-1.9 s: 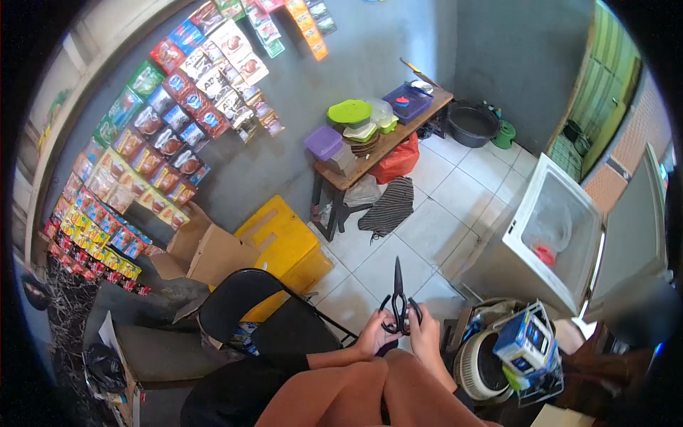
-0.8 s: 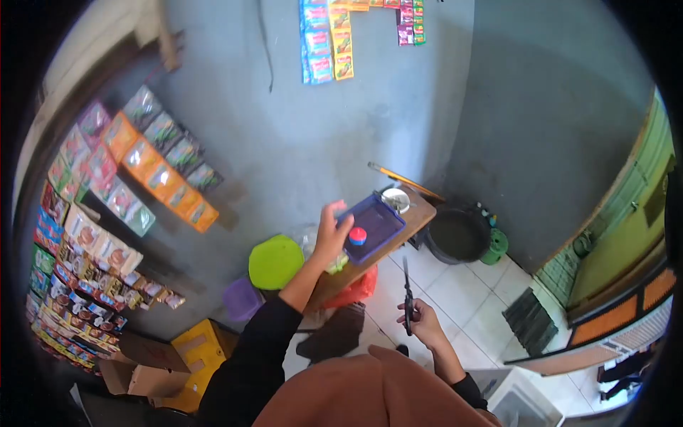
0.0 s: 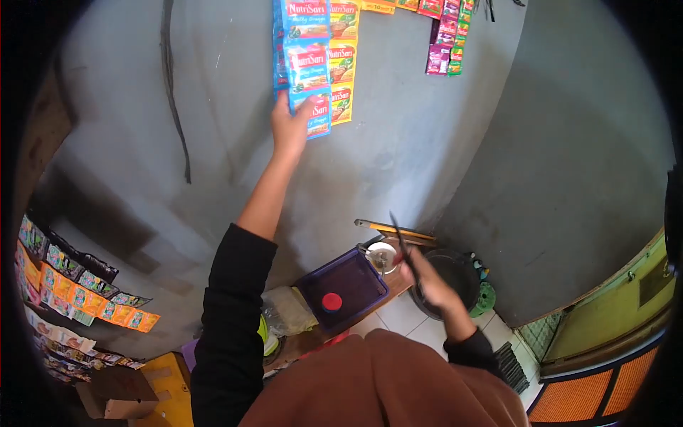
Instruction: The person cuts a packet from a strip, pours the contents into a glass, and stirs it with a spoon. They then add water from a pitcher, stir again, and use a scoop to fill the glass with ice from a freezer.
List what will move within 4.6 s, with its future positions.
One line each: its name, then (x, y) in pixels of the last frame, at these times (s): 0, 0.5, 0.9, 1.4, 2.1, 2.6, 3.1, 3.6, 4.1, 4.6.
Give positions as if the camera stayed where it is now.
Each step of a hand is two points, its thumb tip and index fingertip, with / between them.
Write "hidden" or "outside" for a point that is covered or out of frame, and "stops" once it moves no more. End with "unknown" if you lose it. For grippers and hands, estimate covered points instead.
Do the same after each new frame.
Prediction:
black scissors: (408, 256) (364, 124) (360, 114) (348, 108) (332, 112) (357, 267) outside outside hidden hidden
blue NutriSari drink packet: (311, 116) (296, 135) (296, 133) (304, 134) (313, 138) (302, 359) outside outside hidden hidden
left hand: (316, 96)/(306, 89) (301, 111)/(286, 102) (310, 111)/(284, 103) (316, 112)/(278, 105) (330, 123)/(320, 120) (311, 354)/(299, 355) outside outside unknown
right hand: (397, 266)/(400, 257) (364, 139)/(375, 136) (360, 129)/(363, 126) (346, 125)/(363, 114) (338, 119)/(349, 105) (364, 279)/(367, 269) outside outside unknown

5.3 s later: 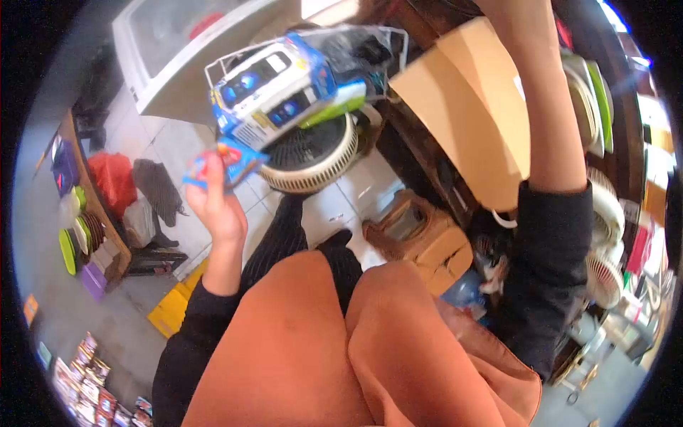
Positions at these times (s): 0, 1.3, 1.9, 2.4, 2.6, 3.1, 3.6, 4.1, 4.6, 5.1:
blue NutriSari drink packet: (225, 165) (461, 258) (464, 391) (525, 339) (539, 331) (546, 326) (545, 323) (545, 322) (545, 327) (559, 323)
clear glass mug: hidden hidden hidden hidden hidden (548, 349) (547, 342) (551, 361) (512, 366) (553, 327)
left hand: (208, 161)/(212, 151) (462, 263)/(465, 262) (467, 392)/(466, 390) (530, 338)/(529, 335) (543, 330)/(544, 327) (548, 326)/(549, 323) (548, 323)/(549, 320) (548, 321)/(549, 319) (547, 327)/(548, 325) (567, 322)/(568, 317)
right hand: outside (493, 285)/(502, 275) (432, 404)/(434, 400) (496, 373)/(498, 371) (515, 362)/(517, 361) (554, 360)/(556, 358) (554, 347)/(555, 345) (561, 359)/(561, 358) (518, 373)/(518, 371) (549, 336)/(551, 337)

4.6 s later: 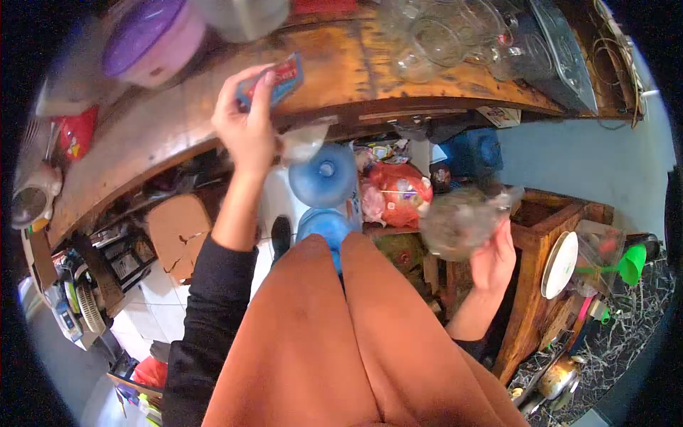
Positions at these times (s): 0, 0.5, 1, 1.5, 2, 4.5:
blue NutriSari drink packet: (271, 83) (110, 123) (130, 86) (135, 89) (151, 52) hidden
clear glass mug: (463, 222) (198, 79) (174, 93) (147, 113) (147, 113) (184, 72)
left hand: (270, 76)/(265, 70) (89, 101)/(104, 80) (127, 53)/(137, 24) (149, 37)/(157, 29) (149, 57)/(150, 31) (179, 110)/(203, 132)
right hand: (508, 221)/(500, 216) (212, 104)/(208, 96) (190, 91)/(179, 81) (151, 104)/(149, 84) (167, 47)/(176, 40) outside

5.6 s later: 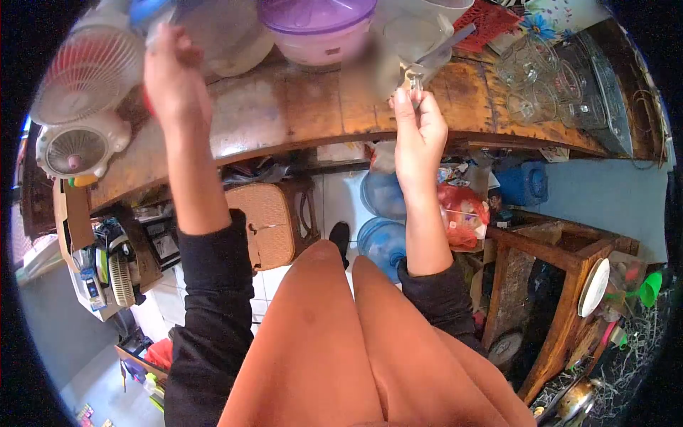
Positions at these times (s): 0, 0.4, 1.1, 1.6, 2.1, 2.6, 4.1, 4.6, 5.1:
clear glass mug: (411, 53) (419, 92) (428, 195) (448, 209) (463, 203) (495, 207) (424, 139) (376, 159) (394, 169)
metal spoon: (438, 51) (443, 60) (441, 180) (456, 203) hidden hidden (440, 103) (388, 128) (391, 164)
clear plastic pitcher with blue lid: (208, 34) (211, 80) (339, 202) (410, 219) (437, 207) (468, 192) (200, 74) (205, 48) (205, 48)
left hand: (164, 31)/(178, 30) (121, 152)/(141, 141) (235, 237)/(209, 168) (406, 256)/(328, 155) (472, 214)/(424, 155) (542, 199)/(497, 162) (118, 136)/(147, 132) (237, 132)/(187, 121) (377, 163)/(379, 146)
right hand: (401, 90)/(403, 103) (440, 110)/(426, 138) (433, 220)/(437, 238) (446, 230)/(445, 246) (472, 220)/(456, 230) (509, 214)/(486, 214) (470, 157)/(455, 188) (423, 170)/(416, 199) (432, 181)/(427, 207)

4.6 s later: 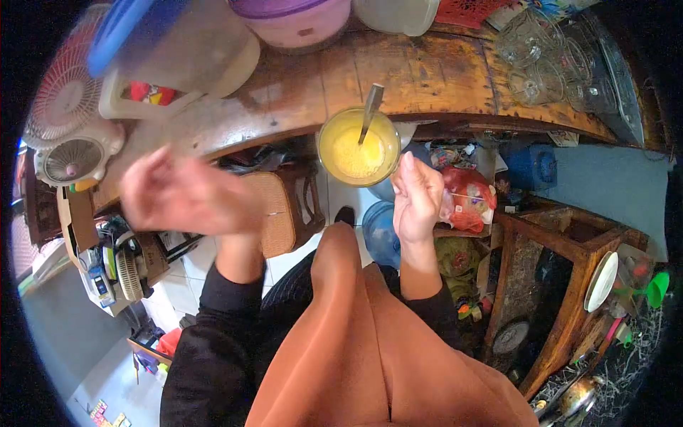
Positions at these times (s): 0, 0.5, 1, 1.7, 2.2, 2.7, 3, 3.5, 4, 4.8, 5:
clear glass mug: (359, 146) (381, 156) (377, 163) (371, 171) (368, 185) (362, 190) (357, 193) (353, 200) (351, 210) (364, 199) (362, 201)
metal spoon: (369, 113) (369, 152) hidden hidden hidden hidden hidden hidden hidden hidden hidden
left hand: (198, 135)/(149, 133) (355, 152)/(356, 134) (390, 159)/(397, 154) (360, 177)/(387, 171) (358, 191)/(372, 190) (355, 200)/(371, 189) (357, 196)/(370, 189) (345, 209)/(361, 205) (353, 212)/(371, 205) (356, 221)/(377, 214) (366, 225)/(388, 223)
right hand: (410, 157)/(404, 188) (423, 168)/(419, 196) unknown

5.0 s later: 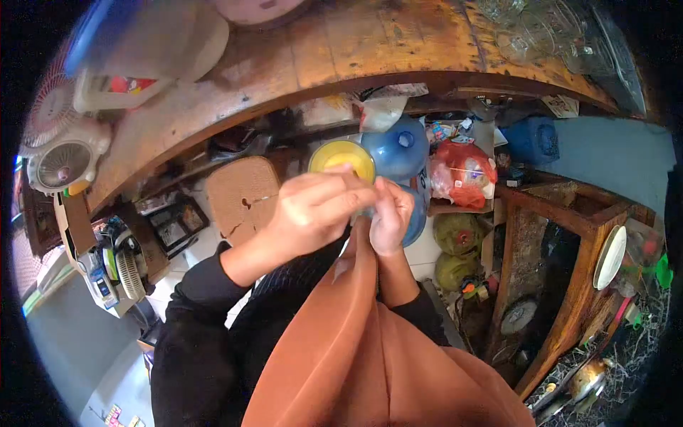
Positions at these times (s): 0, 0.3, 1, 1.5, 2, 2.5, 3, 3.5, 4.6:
clear glass mug: (341, 171) (349, 172) (363, 168) (381, 158) (373, 133) (365, 107) (354, 142) (294, 242) (149, 253)
metal spoon: hidden hidden (352, 180) (344, 194) (276, 140) hidden hidden hidden hidden
left hand: (342, 194)/(365, 189) (347, 185)/(366, 182) (337, 192)/(355, 188) (312, 258)/(312, 260) (203, 153)/(196, 142) unknown
right hand: (380, 179)/(378, 205) (386, 182)/(385, 209) (397, 180)/(388, 202) (413, 175)/(406, 197) (413, 150)/(402, 175) (419, 125)/(400, 135) (407, 151)/(384, 147) (326, 242)/(316, 243) (152, 250)/(155, 256)

